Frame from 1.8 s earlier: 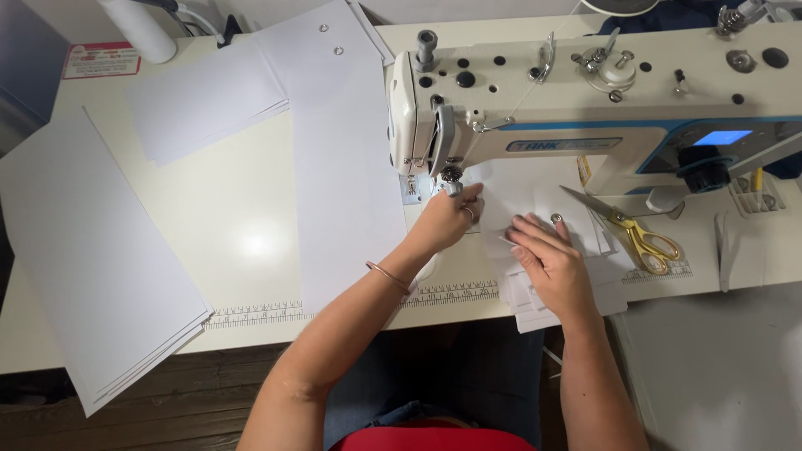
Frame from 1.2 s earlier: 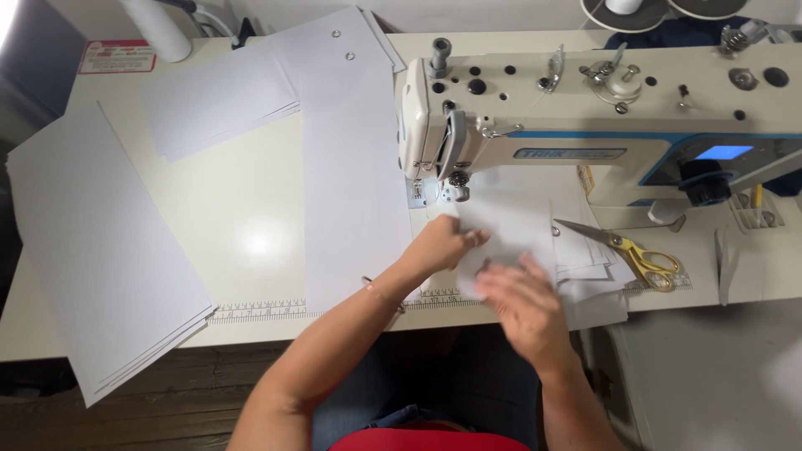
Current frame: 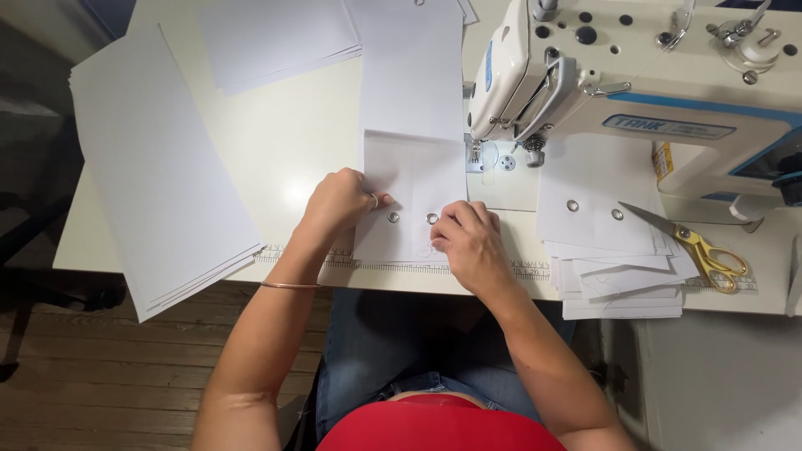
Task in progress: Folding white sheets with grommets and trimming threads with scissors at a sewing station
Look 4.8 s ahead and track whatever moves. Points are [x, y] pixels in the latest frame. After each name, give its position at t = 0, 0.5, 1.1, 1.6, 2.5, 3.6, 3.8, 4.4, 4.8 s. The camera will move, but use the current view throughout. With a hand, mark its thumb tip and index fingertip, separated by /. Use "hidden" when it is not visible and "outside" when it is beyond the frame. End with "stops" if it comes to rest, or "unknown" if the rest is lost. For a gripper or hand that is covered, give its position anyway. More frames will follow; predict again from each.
small white fabric panel with two grommets: [412, 198] [411, 204] [412, 202] [409, 201] [406, 205] [408, 204] [407, 205] [412, 205] [421, 211]
long white fabric strip: [412, 129] [412, 129] [412, 129] [412, 129] [412, 129] [412, 129] [412, 129] [416, 142] [423, 147]
left hand: [391, 201]/[365, 201] [351, 194]/[360, 208] [366, 190]/[359, 204] [360, 192]/[357, 205] [352, 193]/[346, 195] [355, 194]/[346, 197] [349, 193]/[341, 184] [451, 200]/[457, 161] [465, 203]/[466, 165]
right hand: [432, 239]/[435, 236] [609, 320]/[606, 322] [485, 251]/[457, 249] [481, 252]/[459, 250] [476, 256]/[453, 251] [480, 255]/[454, 250] [479, 255]/[453, 251] [477, 260]/[462, 254] [489, 271]/[473, 260]

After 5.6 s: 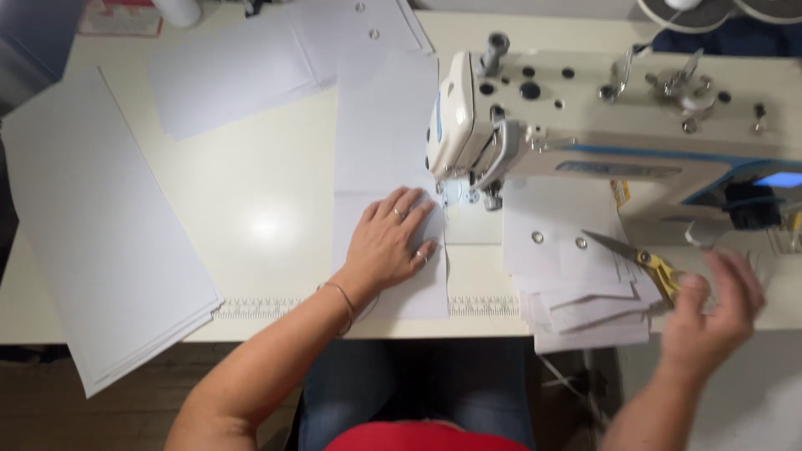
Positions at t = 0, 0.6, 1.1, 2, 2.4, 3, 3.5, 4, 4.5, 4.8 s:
small white fabric panel with two grommets: [390, 254] [387, 249] [389, 256] [392, 237] [395, 219] [393, 195] [391, 176] [391, 157] [389, 151] [391, 146]
long white fabric strip: [387, 182] [386, 177] [387, 182] [389, 164] [390, 151] [391, 131] [390, 116] [392, 100] [389, 95] [391, 90]
gold-handled scissors: [650, 261] [650, 261] [648, 259] [705, 281] stops
left hand: [433, 243]/[430, 202] [431, 236]/[430, 197] [432, 243]/[431, 206] [433, 227]/[429, 184] [433, 213]/[430, 167] [433, 191]/[430, 144] [431, 173]/[429, 126] [430, 156]/[431, 113] [429, 146]/[426, 106] [431, 141]/[428, 103]
right hand: [698, 275]/[710, 254] [681, 271]/[707, 236] [657, 265]/[687, 242] [452, 289]/[435, 285] [465, 274]/[439, 275] [468, 254]/[433, 246] [457, 250]/[438, 226] [434, 266]/[436, 218] [478, 220]/[494, 199] [504, 203]/[515, 210]

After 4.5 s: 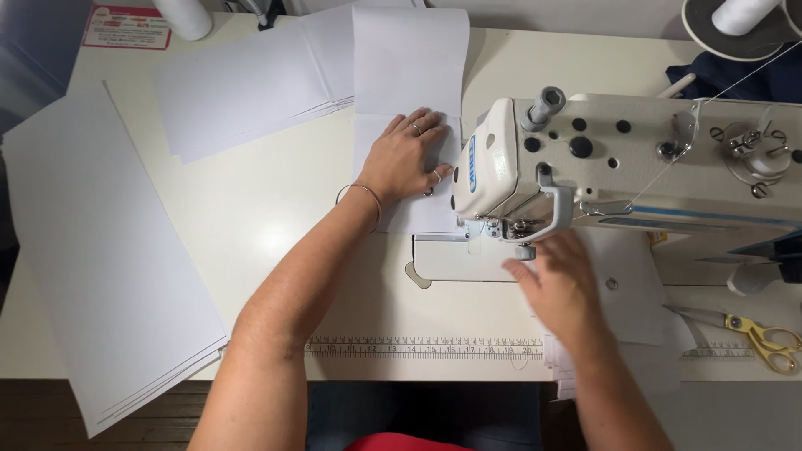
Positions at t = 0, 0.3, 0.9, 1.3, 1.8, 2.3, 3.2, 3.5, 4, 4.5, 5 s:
small white fabric panel with two grommets: [406, 174] [408, 169] [409, 167] [410, 165] [409, 162] [402, 170] [397, 279] [394, 280] [395, 264] [399, 246] [399, 221]
long white fabric strip: [407, 113] [409, 107] [411, 106] [412, 105] [412, 103] [400, 110] [314, 276] [313, 275] [317, 260] [321, 241] [321, 216]
right hand: [501, 257]/[518, 234] [528, 237]/[540, 247] [496, 227]/[522, 232] [524, 220]/[533, 233] [516, 214]/[524, 230] [532, 227]/[533, 228] [461, 331]/[441, 336] [459, 344]/[440, 342] [470, 334]/[448, 327] [483, 314]/[456, 311] [489, 298]/[453, 278]

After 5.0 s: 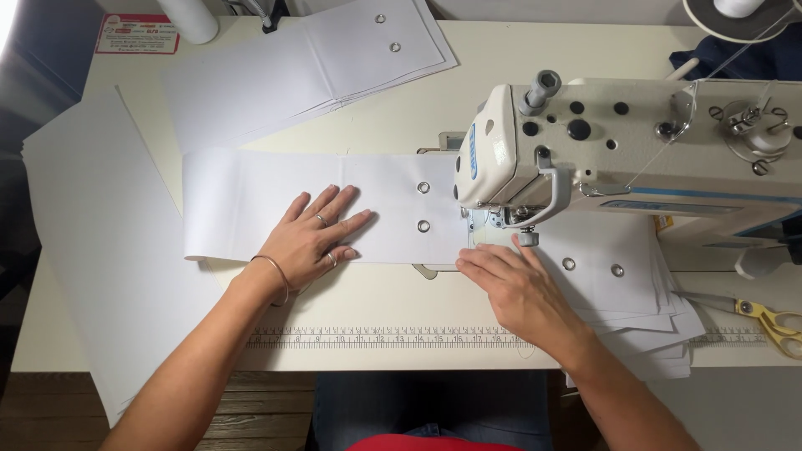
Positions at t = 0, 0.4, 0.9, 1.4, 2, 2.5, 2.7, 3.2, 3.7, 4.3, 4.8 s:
small white fabric panel with two grommets: [405, 209] [402, 188] [405, 169] [404, 166] [402, 160] [384, 240] [411, 288] [412, 296] [408, 283] [405, 255] [406, 232]
long white fabric strip: [328, 207] [314, 187] [321, 170] [322, 166] [322, 161] [338, 318] [414, 365] [412, 372] [409, 361] [406, 331] [408, 305]
left hand: [359, 255]/[370, 214] [358, 232]/[368, 190] [361, 212]/[370, 172] [359, 207]/[360, 164] [351, 191]/[349, 162] [332, 310]/[345, 294] [396, 390]/[415, 369] [446, 353]/[448, 315] [437, 342]/[441, 313] [434, 340]/[441, 325] [432, 306]/[448, 297]
right hand: [495, 282]/[458, 263] [489, 263]/[461, 242] [474, 257]/[464, 224] [533, 234]/[537, 233] [515, 224]/[534, 236] [551, 230]/[530, 224] [523, 303]/[485, 305] [458, 413]/[429, 404] [475, 401]/[448, 400] [475, 371]/[449, 374] [477, 361]/[456, 361]

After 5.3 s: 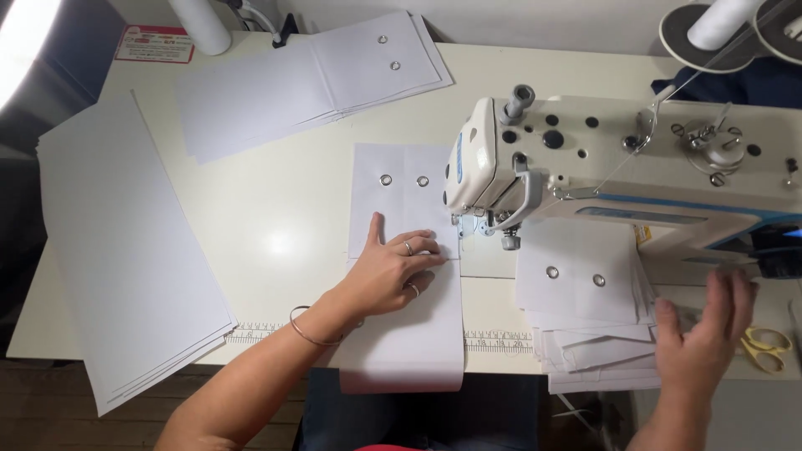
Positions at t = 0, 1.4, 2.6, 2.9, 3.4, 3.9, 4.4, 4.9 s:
small white fabric panel with two grommets: [403, 200] [408, 154] [376, 148] [371, 151] [353, 126] [354, 138] [385, 147] [348, 239]
long white fabric strip: [402, 268] [397, 234] [363, 226] [363, 230] [367, 219] [357, 228] [371, 240] [302, 304]
gold-handled scissors: [742, 336] [742, 336] [738, 358] [623, 408] [442, 294] [457, 290] [485, 315] [601, 283]
left hand: [425, 276]/[441, 264] [432, 238]/[441, 212] [373, 210]/[380, 188] [360, 197]/[323, 168] [329, 186]/[318, 190] [321, 192]/[320, 184] [325, 216]/[333, 209] [264, 264]/[270, 267]
right hand: [666, 302]/[711, 276] [669, 322]/[646, 334] [736, 396]/[752, 355] [619, 433]/[616, 400] [467, 306]/[444, 281] [464, 324]/[458, 276] [478, 362]/[483, 325] [599, 330]/[597, 306]

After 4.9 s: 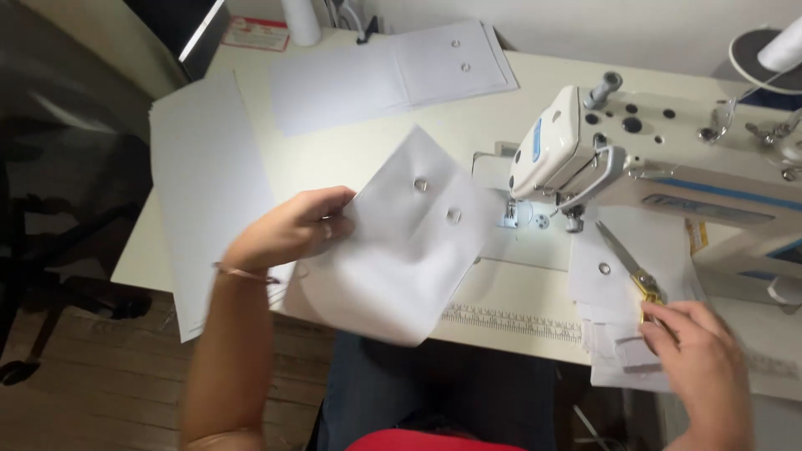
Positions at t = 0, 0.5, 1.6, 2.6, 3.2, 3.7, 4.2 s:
small white fabric panel with two grommets: [424, 209] [409, 130] [452, 67] stops
long white fabric strip: [376, 263] [335, 133] [383, 86] stops
gold-handled scissors: [649, 289] [648, 294] [648, 294] [652, 289] [799, 328] stops
small white fabric panel with two grommets: [627, 263] [627, 263] [627, 263] [627, 263] [629, 266] [640, 264] [607, 286]
left hand: [346, 224]/[352, 227] [342, 90]/[370, 91] [473, 328]/[499, 311] [627, 319]/[641, 308] [577, 298]/[581, 304] [593, 296]/[603, 294] [277, 305]/[274, 267]
right hand: [647, 331]/[646, 308] [509, 325]/[512, 310] [518, 301]/[513, 292] [649, 330]/[694, 295] [789, 340]/[800, 324] [648, 300]/[639, 292] [617, 318]/[597, 313]

